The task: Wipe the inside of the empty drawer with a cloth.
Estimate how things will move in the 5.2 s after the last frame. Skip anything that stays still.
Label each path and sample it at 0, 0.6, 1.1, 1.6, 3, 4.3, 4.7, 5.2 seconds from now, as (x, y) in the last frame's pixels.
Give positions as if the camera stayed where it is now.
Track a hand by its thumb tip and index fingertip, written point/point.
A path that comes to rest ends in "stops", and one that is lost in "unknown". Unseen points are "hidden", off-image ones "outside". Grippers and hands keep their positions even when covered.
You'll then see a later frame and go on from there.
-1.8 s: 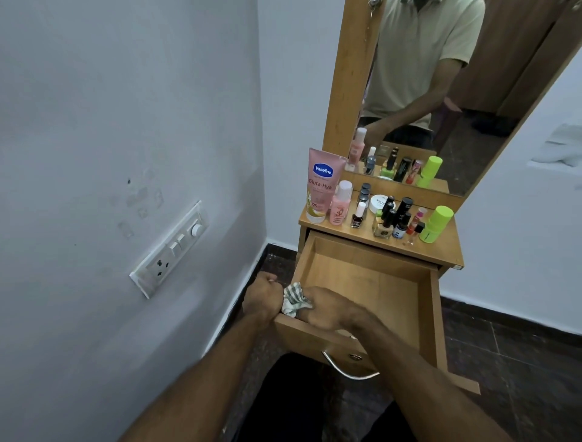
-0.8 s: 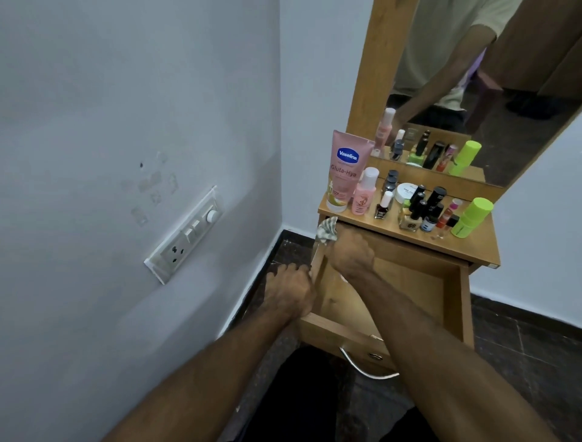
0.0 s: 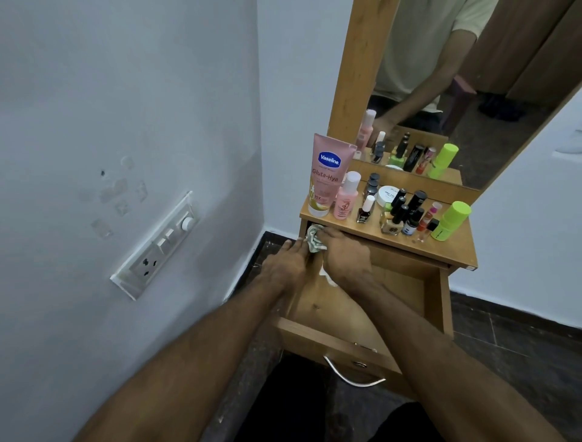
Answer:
green and white checked cloth: (316, 240) (328, 241) (327, 242) (369, 255) (427, 294) (440, 283) (439, 312) (442, 299)
left hand: (306, 262)/(308, 238) (304, 277)/(305, 239) (306, 268)/(305, 241) (305, 267)/(305, 240) (378, 294)/(385, 247) (400, 296)/(417, 257) (402, 294)/(416, 258) (411, 295)/(415, 261)
right hand: (326, 247)/(315, 226) (334, 253)/(339, 234) (336, 254)/(338, 236) (374, 264)/(379, 247) (435, 282)/(440, 281) (451, 297)/(442, 285) (456, 325)/(442, 308) (457, 307)/(443, 292)

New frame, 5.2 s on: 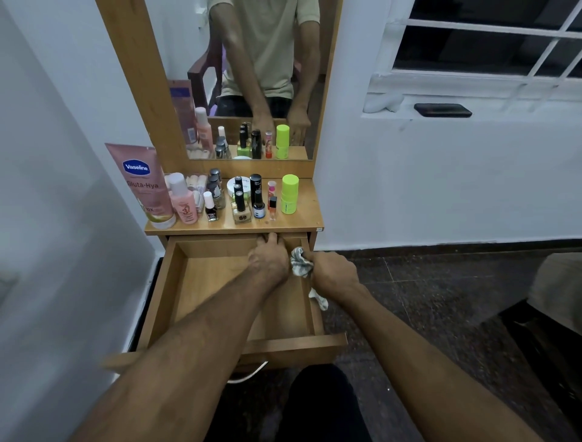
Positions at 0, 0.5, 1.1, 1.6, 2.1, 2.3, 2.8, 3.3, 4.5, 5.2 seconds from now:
green and white checked cloth: (302, 264) (300, 257) (299, 324) (259, 327) (183, 332) (170, 334) (165, 335) (189, 333) (247, 328) (277, 329)
left hand: (279, 270)/(277, 238) (269, 276)/(277, 233) (256, 273)/(275, 239) (201, 282)/(207, 255) (193, 279)/(210, 250) (190, 275)/(208, 245) (164, 280)/(167, 252) (163, 283)/(167, 253) (176, 276)/(166, 244) (242, 272)/(234, 257)
right hand: (313, 266)/(303, 258) (310, 255)/(304, 245) (309, 332)/(304, 328) (267, 336)/(254, 336) (185, 342)/(179, 339) (171, 345)/(165, 344) (171, 342)/(163, 345) (189, 339)/(178, 344) (246, 329)/(241, 329) (270, 328)/(272, 325)

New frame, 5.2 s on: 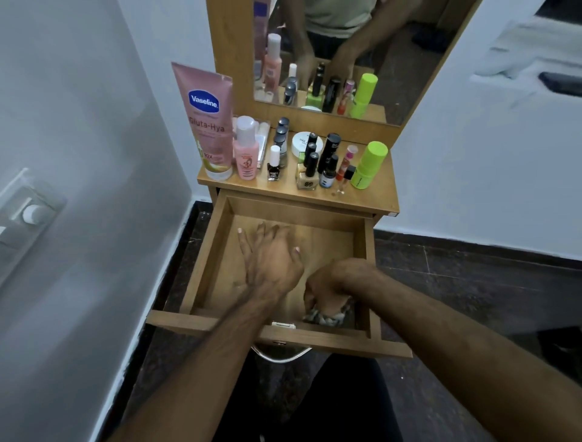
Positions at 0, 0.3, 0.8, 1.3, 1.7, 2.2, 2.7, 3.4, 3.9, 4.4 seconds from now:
green and white checked cloth: (327, 316) (337, 321) (338, 322) (345, 320) (373, 238) (325, 233) (323, 237) (319, 224) (310, 222) (288, 218)
left hand: (297, 246)/(289, 226) (295, 252)/(289, 230) (300, 261)/(302, 235) (311, 276)/(318, 240) (305, 282)/(318, 235) (298, 268)/(303, 225) (293, 273)/(283, 225) (297, 263)/(277, 224) (289, 243)/(262, 220) (233, 241)/(209, 208)
right hand: (322, 316)/(320, 309) (329, 307)/(333, 304) (355, 316)/(343, 309) (349, 309)/(338, 300) (340, 276)/(341, 260) (329, 237)/(331, 225) (329, 254)/(332, 232) (329, 231)/(323, 210) (321, 225)/(316, 198) (304, 225)/(292, 194)

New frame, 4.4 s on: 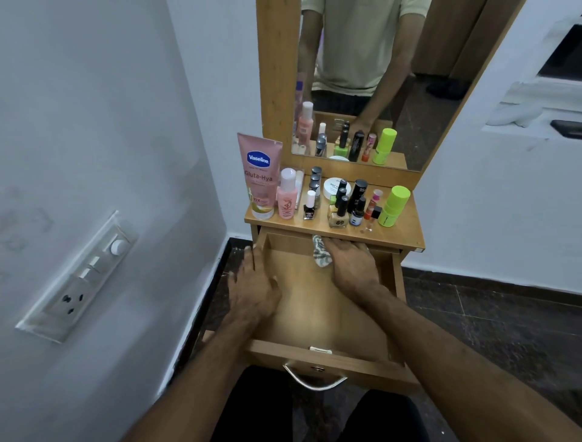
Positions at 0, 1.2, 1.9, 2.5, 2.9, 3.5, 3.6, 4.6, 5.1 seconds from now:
green and white checked cloth: (321, 252) (253, 278) (257, 329) (242, 338) (244, 345) (346, 370) (371, 373) (448, 380) (409, 357)
left hand: (273, 273)/(253, 243) (234, 278)/(238, 270) (238, 294)/(244, 296) (199, 278)/(229, 284) (198, 271)/(224, 280) (314, 304)/(313, 292) (336, 310)/(336, 298) (381, 322)/(362, 300) (370, 327)/(358, 295)
right hand: (336, 259)/(325, 231) (261, 283)/(243, 264) (283, 330)/(251, 325) (262, 341)/(229, 327) (257, 347)/(227, 342) (361, 370)/(330, 372) (384, 375)/(352, 375) (457, 385)/(427, 370) (421, 364)/(396, 349)

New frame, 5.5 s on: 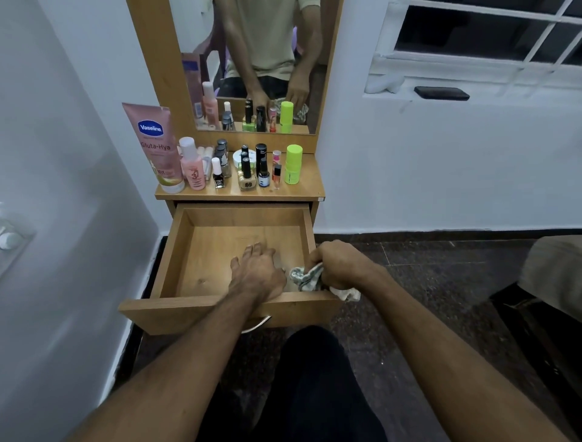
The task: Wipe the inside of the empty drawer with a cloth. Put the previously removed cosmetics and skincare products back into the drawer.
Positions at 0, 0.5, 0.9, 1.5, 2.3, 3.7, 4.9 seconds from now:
green and white checked cloth: (310, 278) (296, 217) (302, 236) (297, 218) (301, 241) (308, 125) (306, 155)
left hand: (283, 268)/(272, 247) (278, 267)/(272, 243) (279, 269)/(273, 248) (280, 267)/(274, 248) (297, 213)/(302, 236) (295, 109)/(297, 121) (282, 102)/(283, 97)
right hand: (323, 282)/(307, 276) (302, 220)/(299, 213) (307, 242)/(303, 232) (304, 221)/(296, 213) (312, 248)/(299, 235) (325, 124)/(330, 120) (294, 176)/(291, 150)

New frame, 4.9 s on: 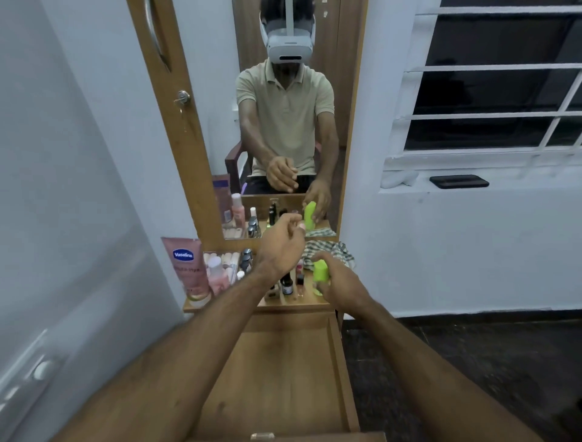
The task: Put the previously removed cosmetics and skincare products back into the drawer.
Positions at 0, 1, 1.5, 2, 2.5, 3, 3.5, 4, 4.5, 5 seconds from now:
lime green bottle: (320, 276) (310, 351) (318, 336) (317, 332) (317, 332) (313, 345) stops
small clear vial with black cap: (300, 285) (300, 285) (300, 285) (300, 285) (300, 285) (300, 285) (302, 286) (294, 332) (295, 335) (294, 337)
left hand: (302, 224)/(302, 216) (308, 372)/(300, 350) (304, 370)/(293, 337) (302, 368)/(294, 334) (296, 366)/(286, 334) (295, 363)/(281, 331) (295, 362)/(284, 331) (286, 347)/(286, 329) (289, 350)/(290, 340) (290, 353)/(294, 343)
right hand: (317, 285)/(312, 259) (308, 351)/(311, 328) (321, 333)/(320, 318) (322, 331)/(322, 313) (323, 323)/(323, 319) (310, 309)/(315, 297) (298, 288)/(297, 277) (304, 330)/(289, 325) (299, 336)/(289, 327) (293, 337)/(289, 324)

